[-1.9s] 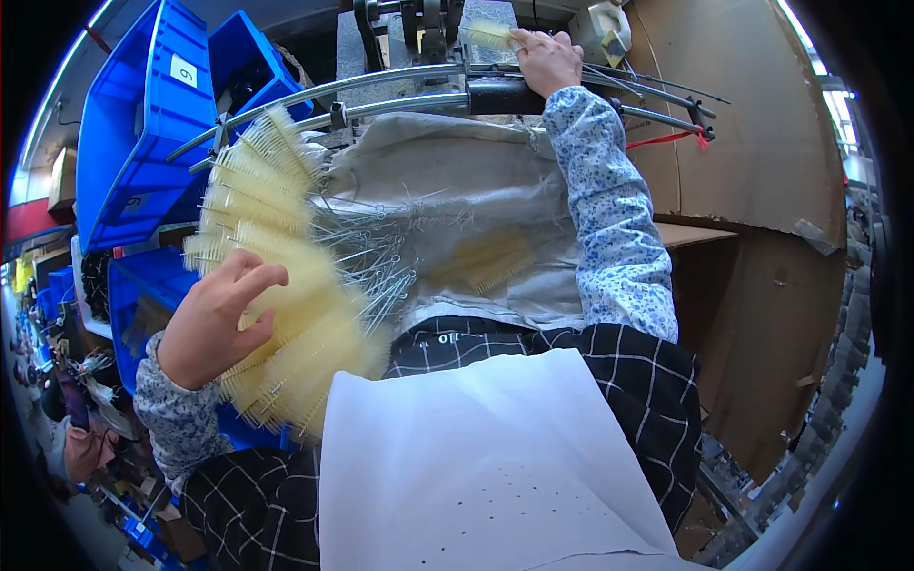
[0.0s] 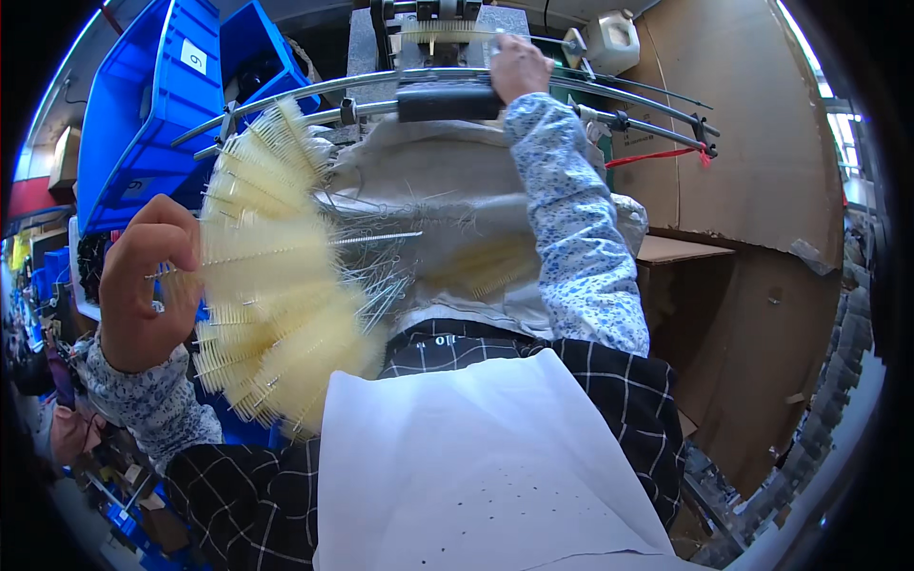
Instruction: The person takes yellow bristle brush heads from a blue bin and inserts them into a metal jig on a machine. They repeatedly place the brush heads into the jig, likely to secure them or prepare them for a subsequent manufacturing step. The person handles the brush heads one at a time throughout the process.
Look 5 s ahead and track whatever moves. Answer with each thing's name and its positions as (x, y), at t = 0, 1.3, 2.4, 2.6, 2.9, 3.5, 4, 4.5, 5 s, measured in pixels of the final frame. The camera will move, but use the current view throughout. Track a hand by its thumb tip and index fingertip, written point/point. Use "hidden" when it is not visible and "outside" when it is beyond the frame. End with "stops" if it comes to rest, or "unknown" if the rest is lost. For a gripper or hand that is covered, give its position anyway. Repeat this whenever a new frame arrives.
sliding jig carriage with black grip: (448, 101) (511, 105) (511, 105) (519, 104) (501, 102) (404, 105) (521, 100) (513, 106) (513, 106)
yellow bristle brush: (443, 31) (494, 255) (494, 255) (494, 255) (494, 255) (494, 255) (494, 255) hidden hidden
yellow bristle brush: (257, 260) (503, 47) (498, 36) (508, 36) (492, 32) (407, 33) (513, 34) (538, 118) (495, 247)
yellow bristle brush: hidden hidden (245, 266) (238, 255) (231, 262) (243, 266) (254, 257) (353, 262) (477, 56)
left hand: (190, 289)/(186, 261) (273, 313)/(278, 267) (186, 325)/(175, 299) (178, 318)/(160, 290) (170, 336)/(146, 311) (186, 334)/(164, 310) (177, 315)/(167, 292) (275, 288)/(277, 271) (285, 380)/(301, 322)
right hand: (503, 52)/(500, 42) (528, 65)/(518, 44) (522, 41)/(521, 18) (553, 58)/(565, 36) (542, 55)/(547, 37) (465, 48)/(463, 39) (557, 50)/(558, 39) (619, 128)/(604, 110) (503, 94)/(490, 70)

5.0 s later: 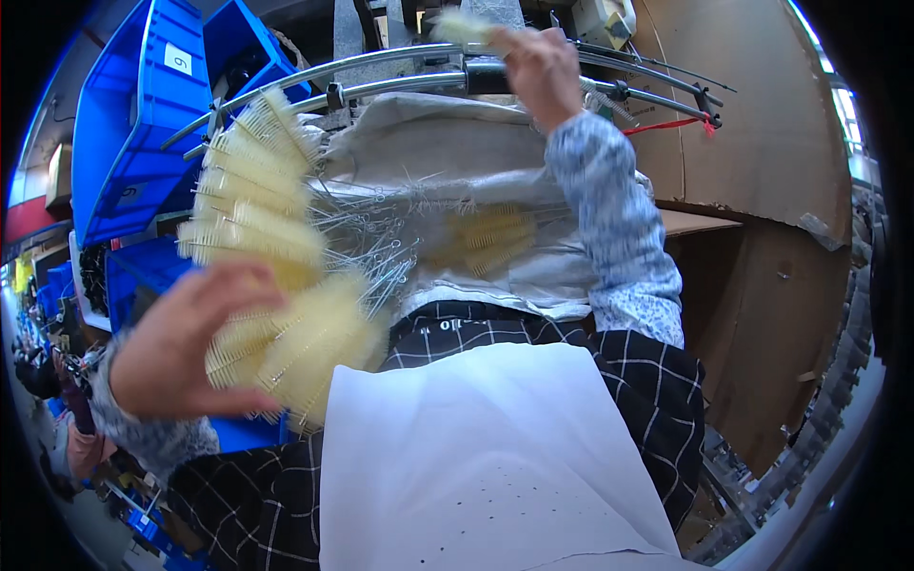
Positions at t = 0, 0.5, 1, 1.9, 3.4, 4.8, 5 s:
sliding jig carriage with black grip: (494, 76) (494, 76) (494, 76) (462, 76) (506, 77) stops
yellow bristle brush: (466, 29) (490, 14) (484, 8) (456, 8) (487, 233) stops
yellow bristle brush: hidden (304, 311) (245, 345) (160, 344) (391, 204) (487, 10) (497, 8)
left hand: (276, 370)/(288, 309) (266, 354)/(280, 332) (204, 375)/(174, 353) (96, 416)/(67, 361) (319, 236)/(333, 202) (204, 317)/(219, 274) (185, 333)/(182, 297)
right hand: (496, 65)/(480, 42) (517, 25)/(507, 11) (508, 20)/(498, 7) (508, 27)/(510, 9) (534, 162)/(495, 139) (527, 18)/outside (550, 27)/(556, 8)

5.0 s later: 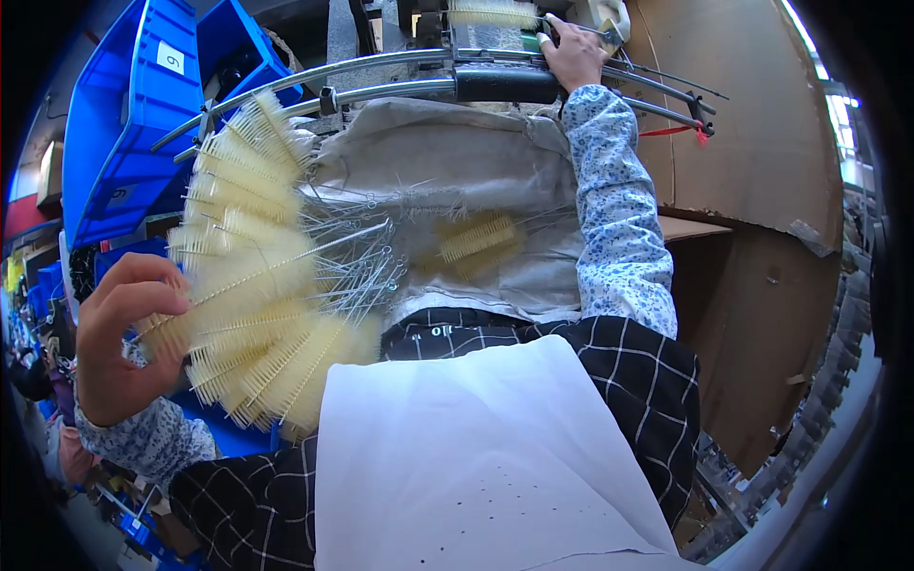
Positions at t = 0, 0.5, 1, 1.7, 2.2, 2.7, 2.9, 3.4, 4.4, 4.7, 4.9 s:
sliding jig carriage with black grip: (504, 83) (435, 82) (436, 83) (503, 84) (503, 84) (503, 84) (503, 84) (503, 84) (480, 81) (416, 84) (386, 89)
yellow bristle brush: (493, 13) (430, 13) (435, 11) (546, 75) (477, 251) stops
yellow bristle brush: (243, 281) (233, 306) (244, 287) (315, 275) (399, 148) (478, 15) (477, 15) (473, 15) (472, 11) (412, 12) (391, 11)
yellow bristle brush: hidden hidden hidden hidden hidden hidden (296, 340) (250, 344) (235, 335) (240, 331) (256, 326)
left hand: (175, 342)/(172, 306) (178, 353)/(168, 318) (172, 337)/(175, 306) (252, 298)/(252, 282) (290, 331)/(314, 261) (261, 392)/(284, 361) (246, 387)/(265, 364) (197, 380)/(195, 377) (172, 382)/(165, 378) (175, 379)/(169, 375) (186, 373)/(184, 364)
right hand: (544, 33)/(552, 14) (486, 30)/(490, 15) (491, 31)/(492, 17) (621, 92)/(601, 79) (449, 162)/(424, 136) (499, 25)/(496, 22) (497, 24)/(493, 21) (498, 24)/(491, 18) (523, 32)/(527, 13) (466, 26)/(472, 13) (442, 26)/(448, 12)

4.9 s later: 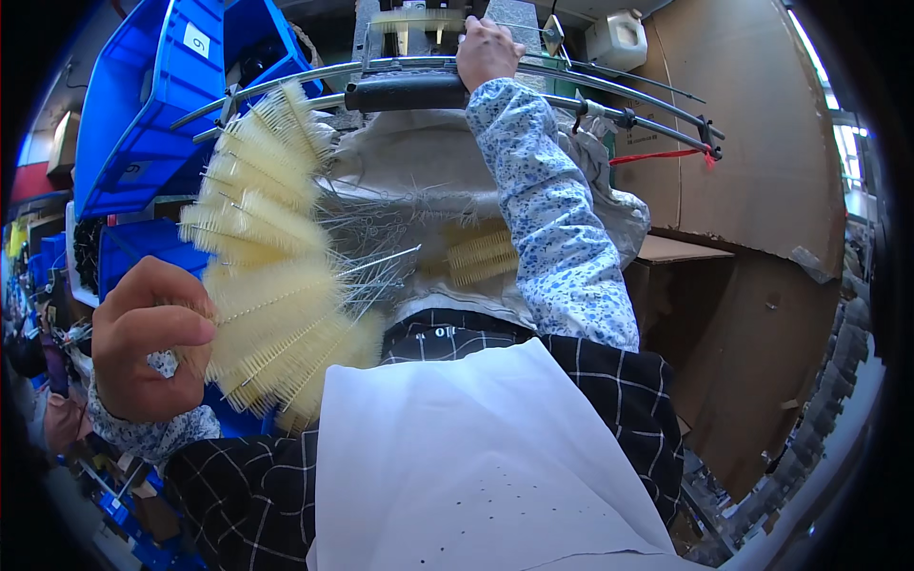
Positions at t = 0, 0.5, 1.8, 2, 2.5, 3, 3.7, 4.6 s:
sliding jig carriage with black grip: (407, 94) (531, 95) (516, 96) (516, 96) (516, 96) (526, 98) (408, 96) (520, 96)
yellow bristle brush: (417, 20) (522, 27) (484, 241) (484, 241) (484, 241) (484, 241) (484, 241) hidden
yellow bristle brush: (271, 300) (253, 259) (504, 32) (502, 31) (494, 25) (520, 29) (415, 23) (565, 47)
yellow bristle brush: hidden hidden hidden (278, 241) (235, 254) (234, 247) (240, 241) (277, 236)
left hand: (197, 340)/(200, 326) (170, 314)/(159, 286) (240, 253)/(246, 223) (246, 249)/(252, 229) (143, 254)/(136, 234) (145, 263)/(134, 241) (155, 255)/(148, 238) (188, 244)/(187, 204)
right hand: (464, 37)/(471, 25) (567, 44)/(569, 34) (531, 47)/(524, 32) (526, 48)/(520, 36) (522, 39)/(514, 25) (562, 51)/(573, 33) (468, 40)/(472, 26) (620, 74)/(610, 64)

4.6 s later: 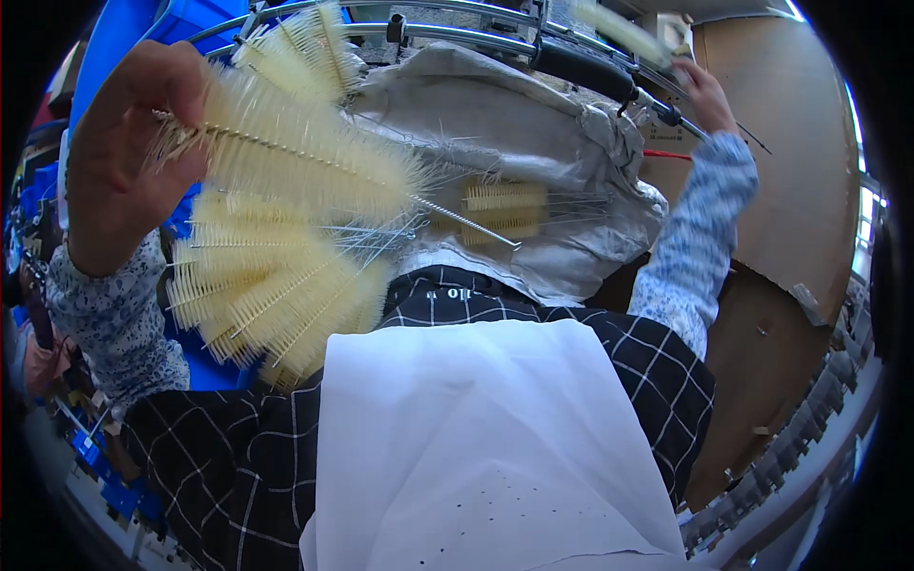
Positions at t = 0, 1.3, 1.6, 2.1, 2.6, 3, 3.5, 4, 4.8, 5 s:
sliding jig carriage with black grip: (583, 69) (583, 69) (583, 69) (562, 59) (459, 34) (564, 59) (585, 66) stops
yellow bristle brush: (621, 31) (511, 196) (511, 196) (511, 196) (511, 196) (511, 196) (511, 196) hidden hidden hidden
yellow bristle brush: (300, 154) outside outside outside outside outside (613, 46) (552, 203) stops
yellow bristle brush: hidden hidden (284, 193) (191, 169) (218, 161) (215, 152) (294, 129) (412, 110) outside outside
left hand: (183, 154)/(191, 99) (245, 217)/(261, 178) (236, 192)/(257, 162) (96, 180)/(74, 161) (114, 171)/(96, 136) (99, 179)/(87, 125) (175, 117)/(202, 34) (330, 129)/(378, 35) (243, 154)/(252, 123) (250, 157)/(262, 132)
right hand: (675, 72)/(667, 60) (595, 15)/(583, 5) (603, 20)/outside (608, 27)/(617, 13) outside (611, 31)/(613, 15) (674, 86)/(664, 76) (470, 110)/(445, 98) (591, 19)/outside (586, 15)/outside

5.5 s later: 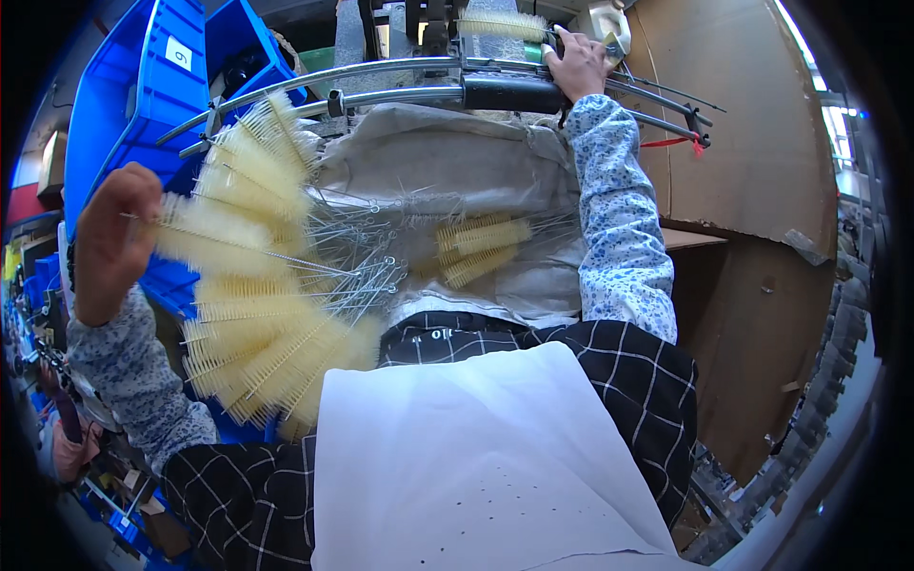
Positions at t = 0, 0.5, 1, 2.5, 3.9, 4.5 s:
sliding jig carriage with black grip: (511, 93) (461, 88) (418, 93) (502, 94) (486, 91) (413, 95)
yellow bristle brush: (503, 24) (458, 21) (418, 20) (469, 230) stops
yellow bristle brush: (214, 238) (189, 248) (239, 217) (486, 34) (480, 22) (417, 22)
yellow bristle brush: hidden hidden hidden hidden (191, 212) (208, 203)
left hand: (148, 234)/(147, 211) (105, 260)/(91, 236) (151, 223)/(147, 190) (220, 270)/(224, 231) (135, 246)/(121, 228) (152, 233)/(132, 215)
right hand: (550, 48)/(560, 26) (506, 42)/(510, 29) (475, 39)/(478, 25) (522, 47)/(509, 33) (529, 47)/(532, 28) (469, 41)/(473, 24)

